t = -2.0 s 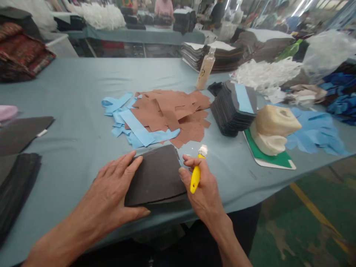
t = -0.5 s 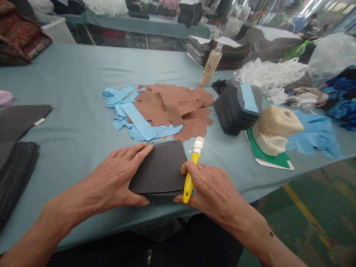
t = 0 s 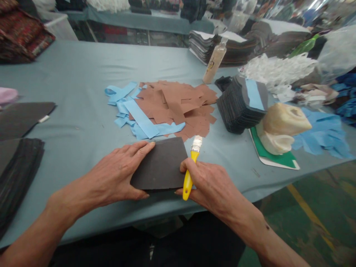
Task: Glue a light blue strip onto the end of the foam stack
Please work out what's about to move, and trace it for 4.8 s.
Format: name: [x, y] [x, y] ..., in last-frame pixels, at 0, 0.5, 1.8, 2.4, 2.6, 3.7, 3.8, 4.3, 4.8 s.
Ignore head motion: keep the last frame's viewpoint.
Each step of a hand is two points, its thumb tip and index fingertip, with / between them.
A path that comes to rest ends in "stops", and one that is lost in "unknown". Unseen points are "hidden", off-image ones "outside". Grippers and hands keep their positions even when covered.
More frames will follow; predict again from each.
yellow-handled glue brush: [191, 171] [192, 170] [205, 173] [168, 157] [169, 159] [171, 159] stops
dark gray foam sheet: [155, 165] [157, 165] [156, 168] [154, 169] [153, 170] [148, 171] stops
left hand: [142, 189]/[154, 145] [143, 186]/[156, 145] [144, 187]/[155, 147] [143, 185]/[155, 146] [143, 187]/[154, 148] [131, 195]/[134, 149] [130, 195]/[133, 150] [129, 193]/[129, 151] [129, 193]/[126, 150]
right hand: [186, 185]/[182, 172] [185, 183]/[182, 172] [177, 192]/[194, 172] [157, 166]/[156, 164] [156, 168]/[157, 169] stops

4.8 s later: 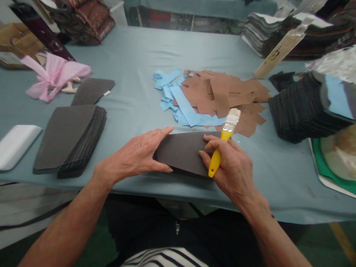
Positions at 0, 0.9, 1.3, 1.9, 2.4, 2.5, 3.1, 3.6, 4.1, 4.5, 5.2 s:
left hand: [171, 167]/[173, 129] [192, 179]/[198, 158] [201, 183]/[204, 159] [208, 187]/[212, 157] [211, 184]/[211, 156] [210, 183]/[211, 156] [210, 179]/[211, 157] [211, 178]/[210, 156] [210, 178]/[210, 155] [211, 178]/[211, 156] [210, 175]/[210, 155]
right hand: [202, 151]/[205, 151] [207, 149]/[206, 152] [209, 148]/[208, 146] [208, 149]/[210, 145] [208, 150]/[210, 145] [208, 150]/[209, 145] [207, 151]/[209, 146] [206, 150]/[210, 145] stops

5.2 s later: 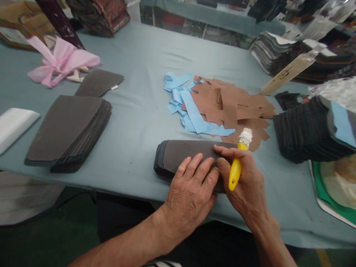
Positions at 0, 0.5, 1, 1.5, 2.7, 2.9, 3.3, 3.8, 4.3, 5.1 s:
yellow-handled glue brush: [239, 160] [271, 149] [229, 153] [214, 147] [203, 150] [206, 140] [205, 142] [204, 150] [203, 149] [206, 146]
right hand: [217, 159]/[221, 155] [299, 146]/[265, 142] [211, 140]/[203, 150] [191, 136]/[193, 146] [182, 137]/[189, 157] [186, 126]/[190, 144] [188, 130]/[190, 145] [187, 137]/[189, 157] [188, 134]/[190, 155] [189, 133]/[191, 150]

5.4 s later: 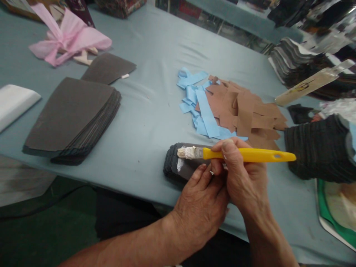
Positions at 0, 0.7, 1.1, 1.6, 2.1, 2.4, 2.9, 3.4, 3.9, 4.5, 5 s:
yellow-handled glue brush: [236, 154] [241, 155] [242, 154] [241, 158] [238, 163] [242, 156] [316, 164] outside [332, 194] [329, 197] outside
left hand: [230, 199]/[233, 177] [229, 200]/[231, 178] [230, 198]/[232, 176] [229, 198]/[232, 177] [228, 198]/[232, 181] [230, 197]/[231, 178] [226, 197]/[234, 179] [228, 193]/[236, 177] [224, 192]/[235, 177] stops
right hand: [222, 137]/[214, 154] [227, 134]/[217, 155] [228, 135]/[217, 152] [229, 137]/[218, 158] [221, 143]/[214, 169] [224, 135]/[217, 156] [333, 144]/[279, 152] outside/[329, 191] [345, 177]/[301, 186] [344, 180]/[302, 189] outside/[323, 194]

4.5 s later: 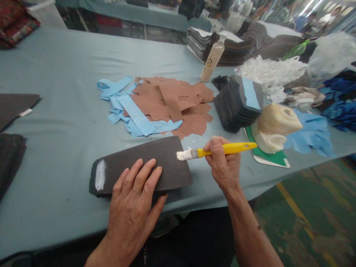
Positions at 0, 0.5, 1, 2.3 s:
yellow-handled glue brush: [217, 151] [228, 152] [213, 151] [129, 180]
left hand: [161, 187]/[161, 169] [160, 188]/[161, 169] [160, 193]/[160, 173] outside
right hand: [214, 134]/[208, 152] [228, 136]/[212, 151] [217, 140]/[197, 143] [115, 154]/[139, 164]

